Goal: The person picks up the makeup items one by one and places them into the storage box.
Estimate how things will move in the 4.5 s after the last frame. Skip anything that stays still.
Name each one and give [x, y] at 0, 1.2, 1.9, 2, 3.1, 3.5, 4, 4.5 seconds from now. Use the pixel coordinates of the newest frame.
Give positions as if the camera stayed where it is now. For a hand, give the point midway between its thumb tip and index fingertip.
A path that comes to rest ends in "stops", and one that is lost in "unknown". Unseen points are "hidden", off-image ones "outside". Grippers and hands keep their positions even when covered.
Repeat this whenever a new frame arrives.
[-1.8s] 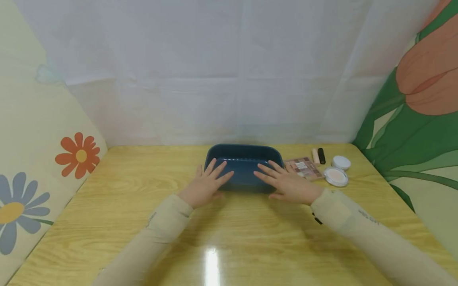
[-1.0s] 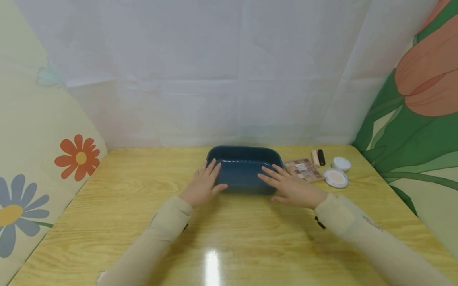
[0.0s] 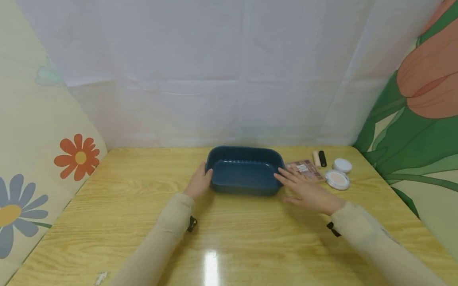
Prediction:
right hand: [282, 189] [296, 186] [308, 181] [309, 178] [310, 172] [309, 172] [307, 174] [306, 175]

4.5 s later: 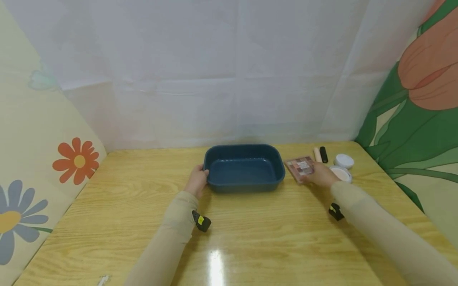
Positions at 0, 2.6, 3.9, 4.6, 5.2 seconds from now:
pink eyeshadow palette: [304, 168] [306, 171] [307, 164] [299, 164] [289, 163]
right hand: [308, 172] [321, 165] [321, 159] [315, 158] [304, 158]

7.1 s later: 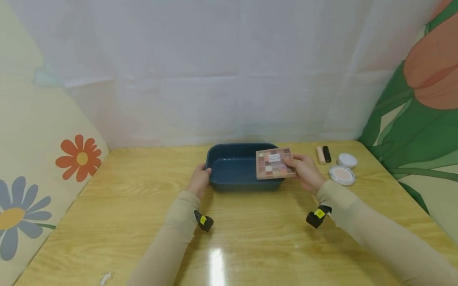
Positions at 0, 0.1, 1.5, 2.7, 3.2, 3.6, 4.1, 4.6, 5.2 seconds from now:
pink eyeshadow palette: [275, 164] [275, 164] [264, 163] [256, 163] [251, 163] [248, 164] [243, 165] [237, 165] [232, 165]
right hand: [288, 158] [288, 158] [277, 157] [269, 156] [265, 156] [262, 156] [256, 157] [249, 156] [244, 157]

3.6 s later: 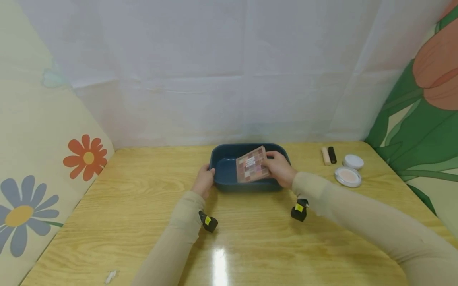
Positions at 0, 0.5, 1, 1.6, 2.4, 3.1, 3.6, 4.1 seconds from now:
pink eyeshadow palette: [253, 164] [247, 166] [241, 165] [237, 166] [234, 167] [231, 166] [234, 168] [234, 170]
right hand: [266, 157] [260, 157] [253, 157] [248, 157] [246, 158] [242, 161] [247, 171] [251, 175]

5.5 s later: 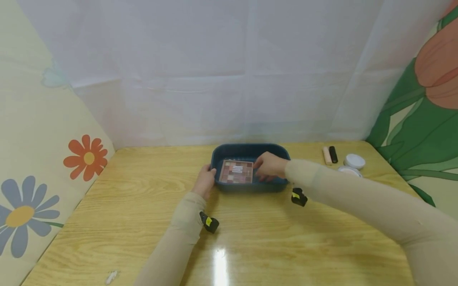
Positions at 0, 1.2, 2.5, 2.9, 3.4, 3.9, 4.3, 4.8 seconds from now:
right hand: [257, 172] [269, 167] [278, 169] [280, 170] [284, 169] [287, 169] [290, 169] [296, 169]

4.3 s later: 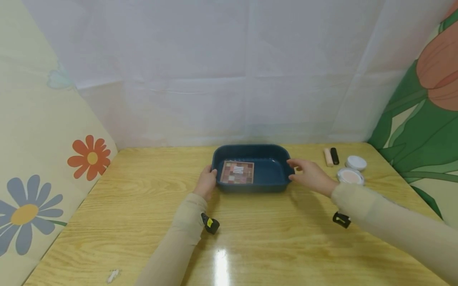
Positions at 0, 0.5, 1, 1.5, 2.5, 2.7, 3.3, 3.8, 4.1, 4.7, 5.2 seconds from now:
right hand: [291, 170] [297, 169] [303, 171] [308, 172] [319, 174] [321, 175] [329, 176] [332, 176] [334, 175] [338, 175] [342, 176]

